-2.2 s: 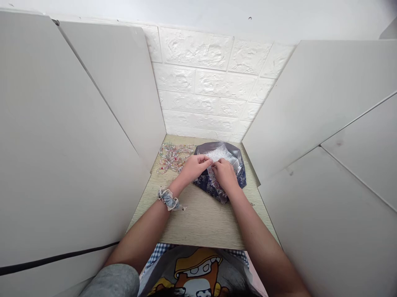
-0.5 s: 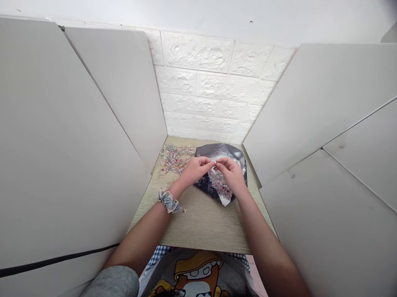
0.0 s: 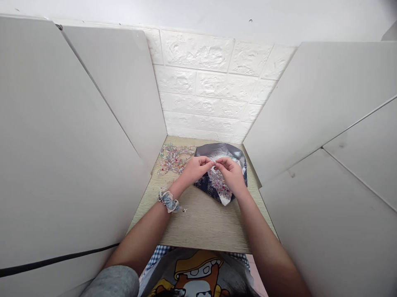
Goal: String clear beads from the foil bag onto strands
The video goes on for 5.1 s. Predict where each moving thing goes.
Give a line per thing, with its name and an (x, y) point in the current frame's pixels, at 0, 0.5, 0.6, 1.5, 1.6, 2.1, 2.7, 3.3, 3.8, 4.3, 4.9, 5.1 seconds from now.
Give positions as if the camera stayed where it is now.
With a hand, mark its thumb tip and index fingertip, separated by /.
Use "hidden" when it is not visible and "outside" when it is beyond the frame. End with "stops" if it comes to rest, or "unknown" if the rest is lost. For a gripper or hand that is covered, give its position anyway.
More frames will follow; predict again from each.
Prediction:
right hand: (216, 164)/(216, 164) (216, 164)/(216, 164) (216, 165)/(215, 164) (217, 166)/(215, 168) (218, 166)/(215, 169) (218, 165)/(216, 168) (218, 165)/(216, 158) (219, 164)/(221, 153) (219, 164)/(221, 154) (218, 164)/(220, 155) (218, 166)/(215, 160) (218, 165)/(217, 155)

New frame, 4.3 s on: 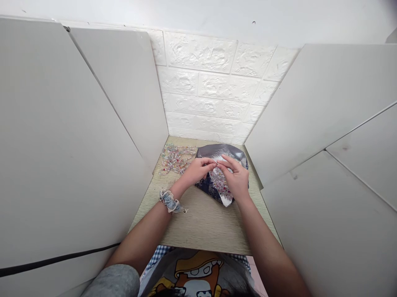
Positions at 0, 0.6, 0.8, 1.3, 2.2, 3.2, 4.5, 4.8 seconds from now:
right hand: (220, 165)/(222, 156) (219, 167)/(217, 161) (220, 166)/(219, 156) (219, 167)/(218, 155) (219, 166)/(215, 163) (221, 164)/(218, 162) (219, 167)/(217, 165) (219, 168)/(216, 166)

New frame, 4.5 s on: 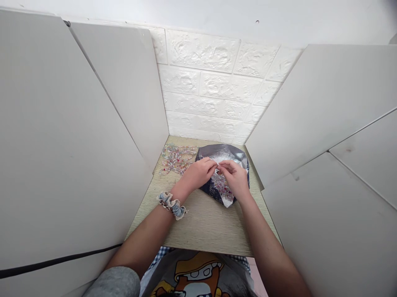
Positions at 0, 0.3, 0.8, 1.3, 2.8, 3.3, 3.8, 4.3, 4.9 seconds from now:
thin beading strand: (217, 166) (216, 165) (217, 165) (216, 165) (216, 167) (217, 168) (216, 166) (215, 168) (205, 162)
left hand: (215, 167)/(217, 169) (215, 167)/(216, 170) (216, 167)/(216, 170) (215, 166)/(216, 169) (217, 166)/(218, 172) (218, 166)/(216, 175) (218, 164)/(212, 174) (211, 169)/(212, 173) (194, 159)/(195, 165)
right hand: (220, 168)/(219, 165) (220, 168)/(217, 167) (219, 168)/(218, 166) (220, 167)/(219, 166) (219, 169)/(216, 168) (217, 170)/(216, 172) (219, 169)/(214, 167) (236, 162)/(234, 163) (249, 161)/(251, 162)

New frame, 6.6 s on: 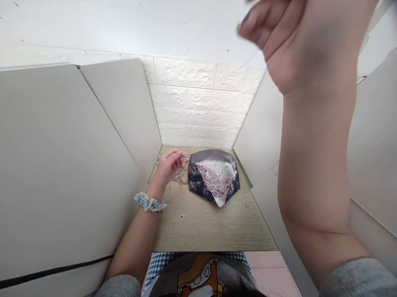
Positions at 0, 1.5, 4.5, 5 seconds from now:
thin beading strand: (184, 164) (187, 162) (197, 165) (198, 164)
left hand: (182, 154)/(183, 158) (188, 155)/(190, 158) (194, 162)/(197, 165) (197, 160)/(199, 166)

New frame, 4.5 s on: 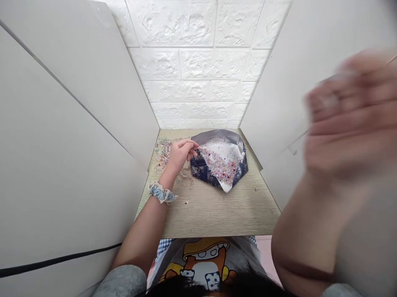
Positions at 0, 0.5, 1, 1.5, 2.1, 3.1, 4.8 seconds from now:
thin beading strand: (197, 148) (198, 147) (194, 148) (202, 149) (207, 149) (207, 150) (204, 152)
left hand: (193, 146)/(198, 149) (197, 142)/(199, 150) (194, 148)/(192, 153) (202, 148)/(204, 153) (208, 150)/(209, 158) (208, 151)/(212, 156) (205, 149)/(205, 156)
right hand: (320, 102)/(296, 81) (226, 155)/(222, 156) (223, 158)/(220, 158) (222, 156)/(220, 160) (209, 149)/(208, 149) (209, 152)/(210, 150) unknown

